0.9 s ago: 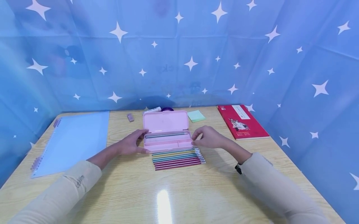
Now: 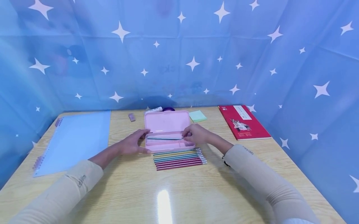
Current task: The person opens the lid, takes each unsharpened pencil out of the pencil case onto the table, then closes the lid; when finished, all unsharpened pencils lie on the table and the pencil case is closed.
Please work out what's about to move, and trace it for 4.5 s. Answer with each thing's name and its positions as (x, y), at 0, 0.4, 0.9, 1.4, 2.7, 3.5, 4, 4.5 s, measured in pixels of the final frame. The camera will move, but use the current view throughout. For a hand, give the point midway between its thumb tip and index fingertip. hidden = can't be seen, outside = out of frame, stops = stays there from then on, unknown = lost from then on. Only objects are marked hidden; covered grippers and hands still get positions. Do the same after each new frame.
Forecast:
teal striped pencil: (167, 139) (167, 140) (169, 140) (170, 144) (181, 169) (181, 169) (183, 169) (184, 170)
right hand: (187, 138) (189, 141) (190, 140) (193, 144) (206, 167) (209, 168) (210, 167) (208, 162)

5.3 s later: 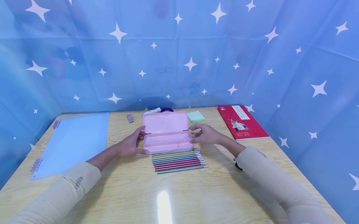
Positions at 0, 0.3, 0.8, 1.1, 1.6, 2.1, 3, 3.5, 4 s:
pink pencil case: (167, 134) (167, 133) (167, 133) (167, 134) (169, 140) stops
left hand: (151, 138) (151, 138) (151, 138) (151, 138) (152, 141) (154, 143) (155, 141) (156, 140) (158, 121)
right hand: (194, 136) (193, 132) (193, 132) (193, 132) (192, 137) (191, 139) (189, 138) (189, 136) (189, 115)

